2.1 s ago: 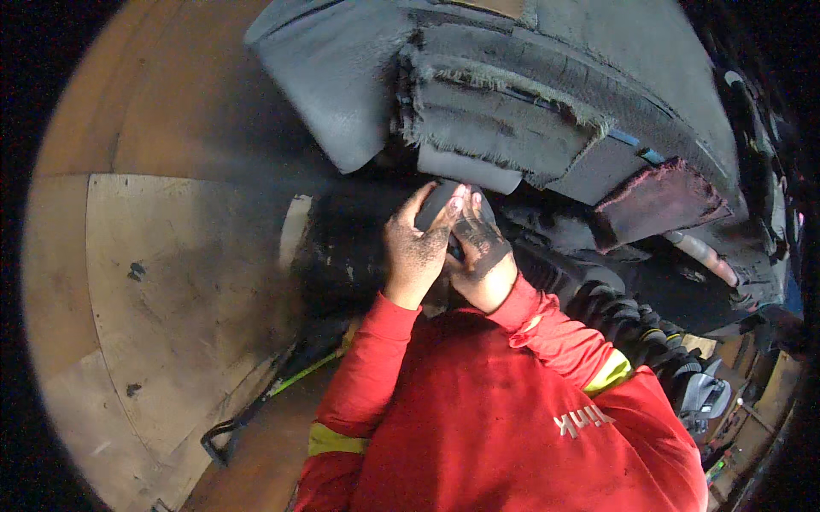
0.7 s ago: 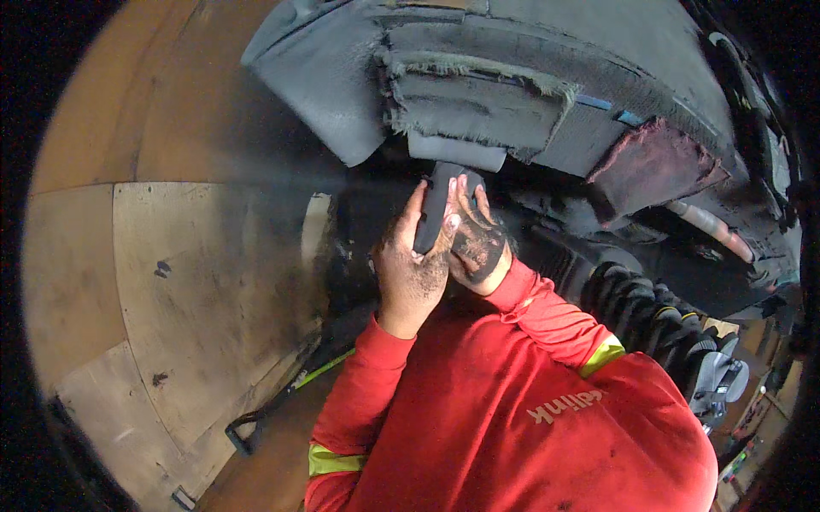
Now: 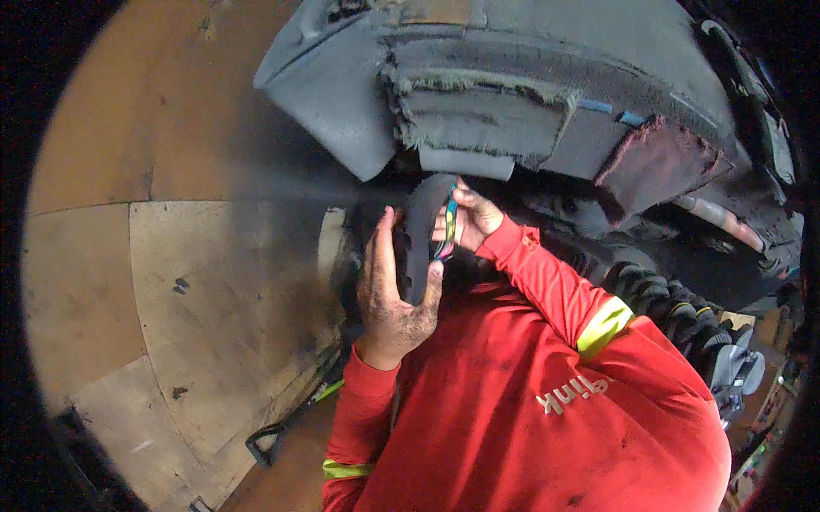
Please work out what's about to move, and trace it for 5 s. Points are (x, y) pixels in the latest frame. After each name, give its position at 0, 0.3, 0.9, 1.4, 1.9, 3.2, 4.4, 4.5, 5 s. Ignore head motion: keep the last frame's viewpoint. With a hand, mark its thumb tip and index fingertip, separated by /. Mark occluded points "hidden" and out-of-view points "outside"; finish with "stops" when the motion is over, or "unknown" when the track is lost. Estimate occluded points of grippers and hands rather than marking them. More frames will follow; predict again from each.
black flip-flop with multicolored strap: (422, 230) (437, 227) (443, 227) (457, 220) (458, 219) (428, 259) (467, 214) (458, 210) (424, 235)
left hand: (438, 264)/(389, 214) (455, 251)/(423, 194) (460, 258)/(428, 194) (466, 254)/(439, 191) (477, 244)/(437, 183) (429, 345)/(391, 266) (451, 208)/(443, 195) (436, 219)/(428, 200) (389, 282)/(366, 247)
right hand: (456, 188)/(436, 178) (462, 191)/(438, 193) (470, 194)/(442, 197) (479, 190)/(449, 197) (474, 192)/(447, 200) (458, 211)/(449, 179) (500, 208)/(475, 230) (496, 198)/(475, 223) (469, 205)/(478, 199)

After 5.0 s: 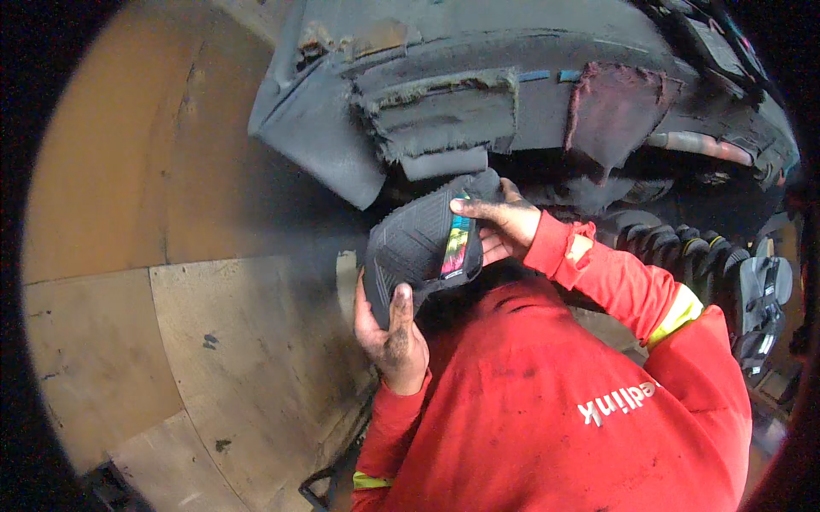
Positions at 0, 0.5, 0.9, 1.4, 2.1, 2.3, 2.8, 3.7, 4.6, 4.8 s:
black flip-flop with multicolored strap: (425, 241) (426, 255) (440, 244) (443, 278) (451, 247) (454, 259) (443, 256) (444, 270) (466, 237) (458, 224)
left hand: (402, 288)/(376, 264) (437, 289)/(394, 260) (446, 295)/(408, 255) (445, 355)/(402, 328) (455, 309)/(418, 253) (459, 339)/(418, 287) (448, 320)/(410, 277) (466, 228)/(438, 189) (481, 234)/(449, 187) (470, 218)/(451, 199)
right hand: (458, 203)/(469, 200) (454, 218)/(466, 196) (463, 206)/(459, 182) (458, 258)/(474, 188) (471, 205)/(466, 179) (474, 226)/(473, 187) (462, 216)/(463, 179) (456, 276)/(452, 190) (477, 271)/(462, 191) (467, 264)/(451, 213)

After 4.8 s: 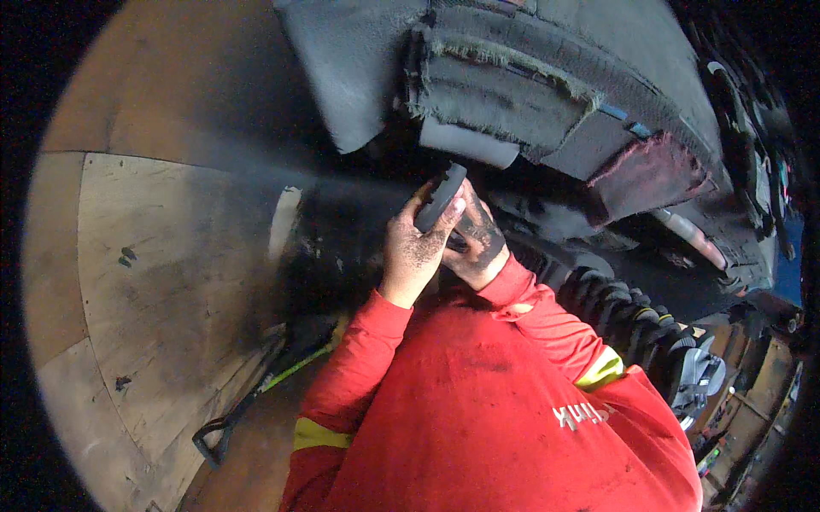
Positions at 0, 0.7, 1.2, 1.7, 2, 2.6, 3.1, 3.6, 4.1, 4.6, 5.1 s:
black flip-flop with multicolored strap: (442, 207) (445, 213) (458, 207) (450, 195) (451, 199) (452, 194) (409, 254) (433, 242) (452, 203) (434, 215) (461, 197)
left hand: (462, 208)/(445, 179) (462, 178)/(433, 186) (471, 193)/(454, 175) (463, 190)/(444, 180) (467, 179)/(446, 184) (466, 189)/(448, 177) (439, 206)/(430, 176) (460, 182)/(460, 178) (461, 220)/(438, 179) (449, 184)/(427, 175) (473, 193)/(456, 168)
right hand: (431, 251)/(440, 193) (434, 249)/(428, 203) (453, 239)/(459, 193) (437, 231)/(447, 187) (444, 235)/(448, 189) (451, 227)/(452, 182) (414, 266)/(402, 226) (443, 225)/(443, 189) (462, 220)/(456, 187) (411, 255)/(419, 201) (463, 229)/(464, 188)

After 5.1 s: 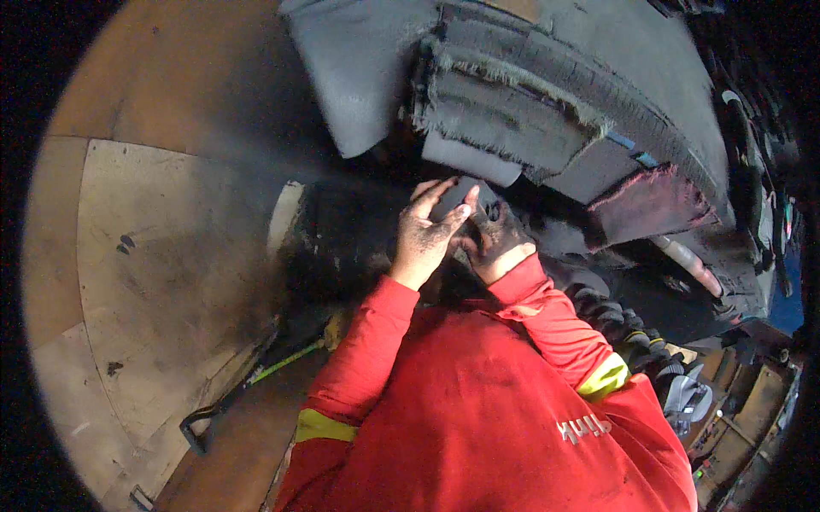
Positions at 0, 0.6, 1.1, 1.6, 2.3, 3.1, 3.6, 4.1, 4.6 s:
black flip-flop with multicolored strap: (461, 209) (435, 205) (450, 209) (449, 241) (445, 205) (448, 236) (453, 203) (425, 204) (451, 202)
left hand: (474, 208)/(459, 180) (456, 197)/(430, 185) (463, 195)/(448, 187) (467, 182)/(447, 179) (462, 197)/(440, 179) (466, 186)/(446, 183) (447, 219)/(432, 192) (427, 219)/(406, 190) (457, 196)/(435, 177)
right hand: (461, 240)/(466, 199) (416, 252)/(428, 205) (440, 248)/(450, 204) (435, 254)/(444, 204) (431, 237)/(437, 195) (431, 253)/(441, 211) (454, 235)/(446, 200) (459, 188)/(434, 181) (468, 194)/(445, 192)

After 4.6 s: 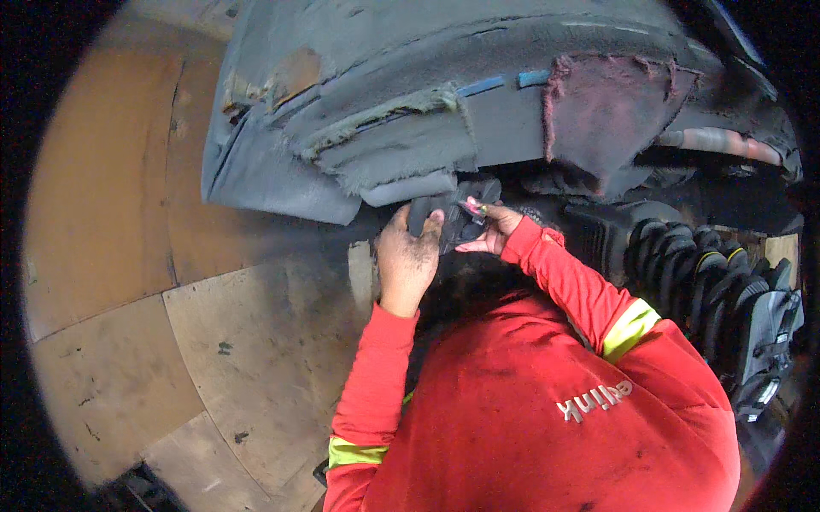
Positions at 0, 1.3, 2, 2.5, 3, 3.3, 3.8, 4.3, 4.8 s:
black flip-flop with multicolored strap: (451, 215) (445, 221) (396, 286) (402, 277) (458, 217) (442, 223) (395, 269) (418, 305) (416, 303)
left hand: (437, 214)/(416, 205) (431, 223)/(416, 207) (378, 333)/(346, 306) (398, 330)/(368, 297) (450, 216)/(429, 202) (414, 226)/(409, 214) (360, 317)/(348, 294) (427, 387)/(398, 360) (422, 269)/(396, 221)
right hand: (469, 197)/(454, 203) (468, 199)/(456, 205) (432, 244)/(424, 221) (419, 233)/(413, 212) (477, 206)/(469, 203) (476, 204)/(479, 199) (427, 242)/(452, 205) (428, 290)/(441, 193) (426, 308)/(425, 205)

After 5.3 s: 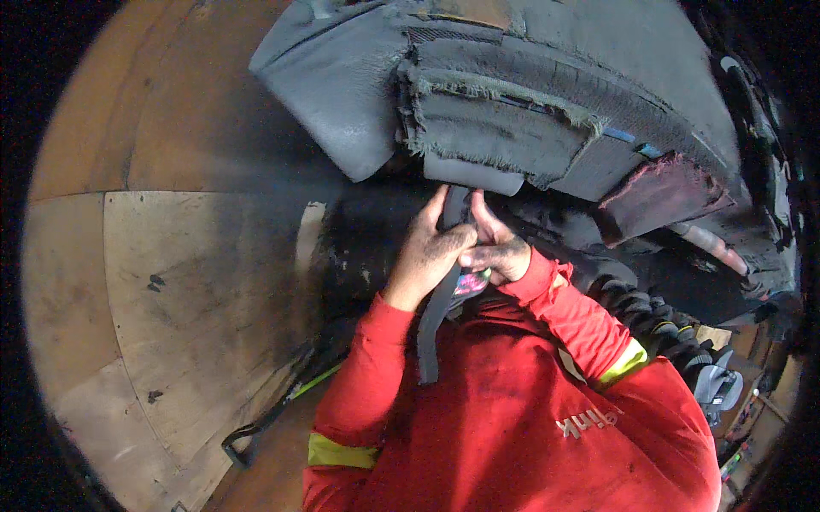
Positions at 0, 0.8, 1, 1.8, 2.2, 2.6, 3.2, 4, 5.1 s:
black flip-flop with multicolored strap: (445, 279) (449, 279) (448, 257) (450, 283) (453, 256) (431, 287) (467, 257) (433, 285) (434, 276)
left hand: (467, 233)/(468, 188) (475, 240)/(472, 195) (455, 274)/(440, 205) (469, 214)/(465, 191) (464, 243)/(446, 194) (456, 213)/(441, 194) (479, 206)/(469, 184) (459, 209)/(454, 195) (458, 204)/(449, 193)
right hand: (455, 256)/(461, 184) (462, 261)/(471, 186) (451, 291)/(473, 205) (457, 258)/(447, 196) (450, 293)/(458, 208) (430, 309)/(425, 215) (468, 275)/(469, 196) (438, 300)/(432, 209) (433, 294)/(424, 220)

